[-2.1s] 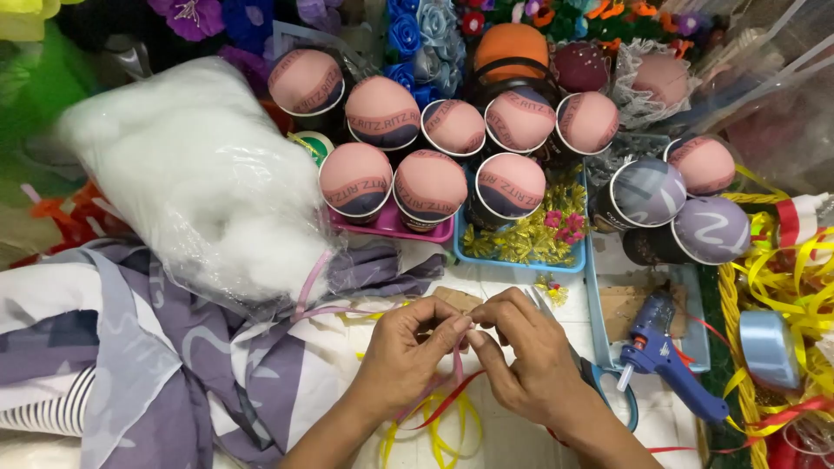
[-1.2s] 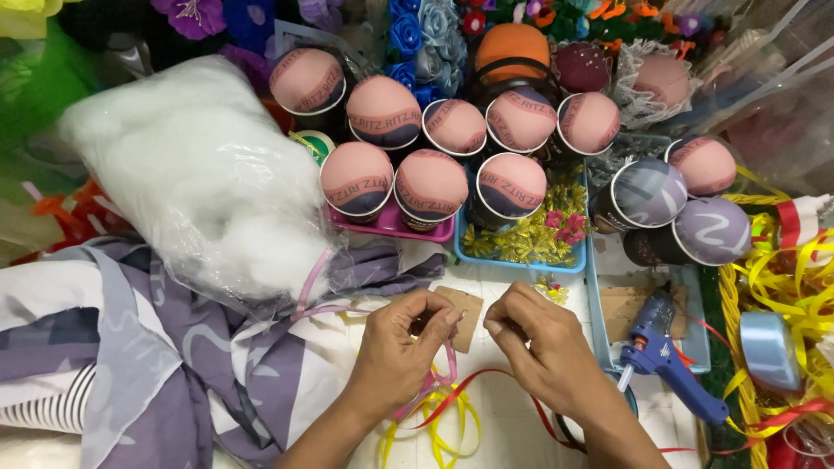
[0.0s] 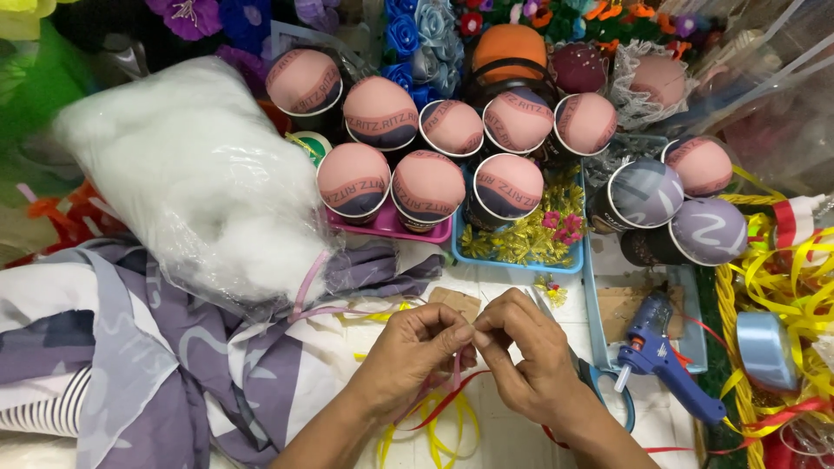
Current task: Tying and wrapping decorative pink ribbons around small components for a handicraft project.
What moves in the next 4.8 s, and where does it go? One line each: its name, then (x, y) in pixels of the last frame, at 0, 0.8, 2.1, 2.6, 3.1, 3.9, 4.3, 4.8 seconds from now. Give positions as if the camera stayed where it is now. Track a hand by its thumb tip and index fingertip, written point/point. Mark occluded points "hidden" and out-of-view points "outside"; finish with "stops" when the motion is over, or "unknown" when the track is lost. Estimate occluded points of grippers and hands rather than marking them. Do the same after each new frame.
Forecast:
pink ribbon with its spool: (457, 362) (399, 382) (402, 378) (378, 374) (474, 327) (468, 358) (464, 368) (461, 368)
left hand: (472, 327)/(465, 341) (464, 386)/(459, 374) unknown

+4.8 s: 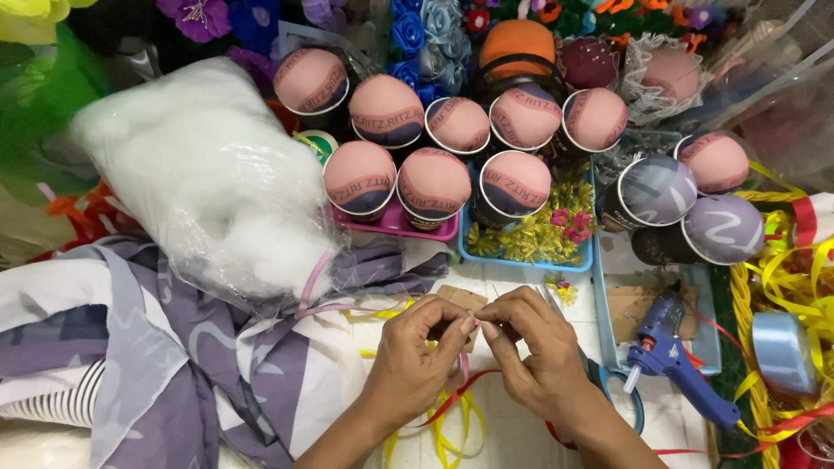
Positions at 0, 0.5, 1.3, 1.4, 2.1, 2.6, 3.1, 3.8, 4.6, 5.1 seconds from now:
right hand: (489, 324)/(479, 316) (491, 322)/(492, 327) (488, 330)/(480, 326) (491, 332)/(481, 327) (489, 332)/(482, 322) (494, 329)/(493, 329) (491, 329)/(485, 323) stops

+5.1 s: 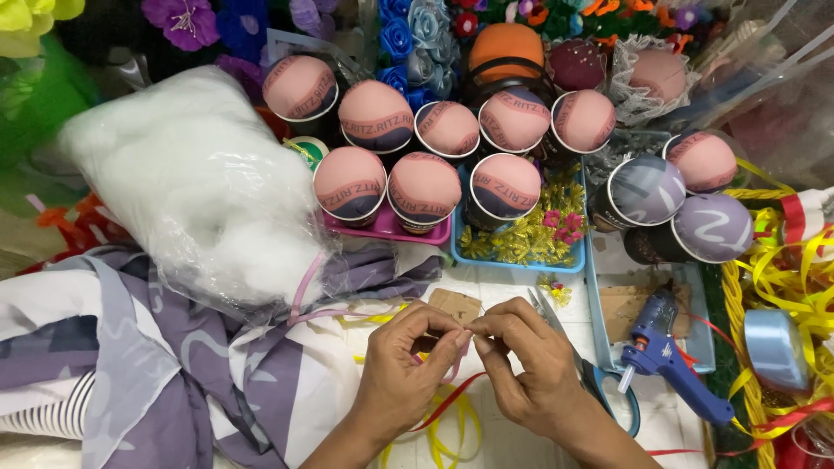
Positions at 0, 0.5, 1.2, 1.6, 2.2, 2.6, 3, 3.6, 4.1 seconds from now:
pink ribbon with its spool: (456, 365) (456, 370) (468, 347) (459, 363) (458, 358) (454, 364) (456, 355) stops
thin needle with thread: hidden hidden hidden (480, 319) (483, 314) (487, 305) (481, 314) (470, 330) (472, 338)
right hand: (482, 338)/(474, 327) (480, 341)/(476, 343) (488, 336)/(481, 335) (482, 338)/(477, 335) (483, 337)/(474, 331) (488, 335)/(473, 321) (504, 329)/(499, 282) (480, 341)/(477, 331) (484, 339)/(484, 351)

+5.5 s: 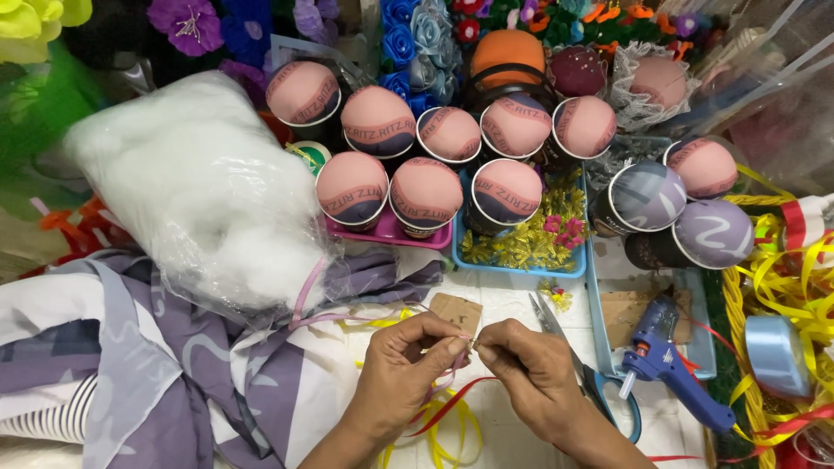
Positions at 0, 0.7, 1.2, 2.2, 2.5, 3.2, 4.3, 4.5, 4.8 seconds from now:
left hand: (465, 342)/(465, 344) (469, 345)/(472, 350) (454, 330)/(461, 331) (465, 339)/(472, 339) (464, 337)/(472, 339) (467, 341)/(475, 338) (466, 335)/(473, 343) (463, 333)/(472, 342) (451, 327)/(461, 330)
right hand: (484, 348)/(482, 355) (484, 351)/(484, 356) (498, 335)/(489, 339) (491, 347)/(486, 348) (491, 346)/(487, 348) (492, 345)/(487, 349) (489, 342)/(485, 346) (486, 344)/(478, 343) (502, 329)/(492, 331)

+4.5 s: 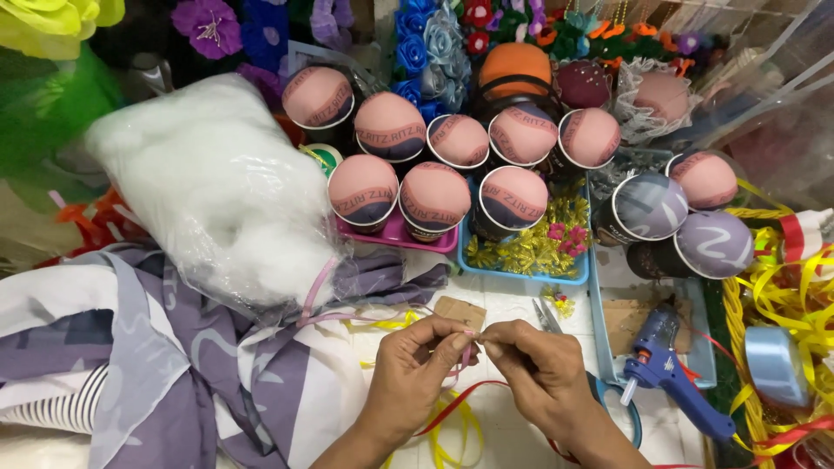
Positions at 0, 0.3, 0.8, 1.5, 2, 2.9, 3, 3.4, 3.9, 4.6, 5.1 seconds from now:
pink ribbon with its spool: (465, 356) (456, 349) (462, 342) (455, 378) (460, 369) (460, 353) stops
left hand: (465, 335)/(473, 343) (454, 328)/(463, 331) (464, 326)/(478, 330) (497, 237)/(510, 239) (523, 231)/(531, 238) (507, 238)/(520, 247) (506, 241)/(518, 247) (505, 238)/(515, 244) (505, 241)/(515, 247) (507, 240)/(517, 244) (509, 249)/(515, 253)
right hand: (488, 346)/(480, 345) (503, 332)/(493, 334) (522, 323)/(511, 322) (514, 243)/(519, 255) (595, 229)/(598, 248) (560, 248)/(555, 259) (567, 242)/(561, 254) (546, 250)/(546, 258) (550, 249)/(546, 257) (548, 245)/(543, 259) (544, 245)/(544, 267)

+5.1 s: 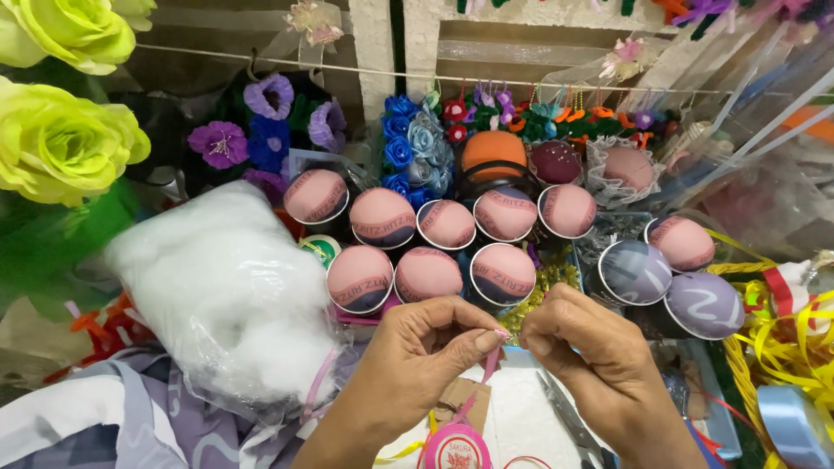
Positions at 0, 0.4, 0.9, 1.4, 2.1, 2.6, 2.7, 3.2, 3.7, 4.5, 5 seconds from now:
thin needle with thread: (517, 336) (517, 340) (517, 344) (511, 340) (504, 335) (502, 339) hidden hidden hidden (496, 339) hidden
left hand: (499, 337)/(506, 339) (504, 340)/(507, 347) (503, 342)/(509, 349) (498, 336)/(504, 345) (492, 333)/(497, 342) (483, 328)/(489, 339) (486, 329)/(492, 341) (488, 338)/(492, 346) (486, 344)/(486, 350) (484, 336)/(483, 346) (492, 350)/(484, 360)
right hand: (529, 333)/(533, 354) (525, 336)/(527, 355) (529, 341)/(529, 362) (517, 335)/(519, 353) (513, 340)/(505, 338) (518, 336)/(519, 350) (512, 338)/(521, 354) (509, 343)/(511, 357) (511, 350)/(510, 366) (505, 343)/(516, 360) (502, 344)/(506, 361)

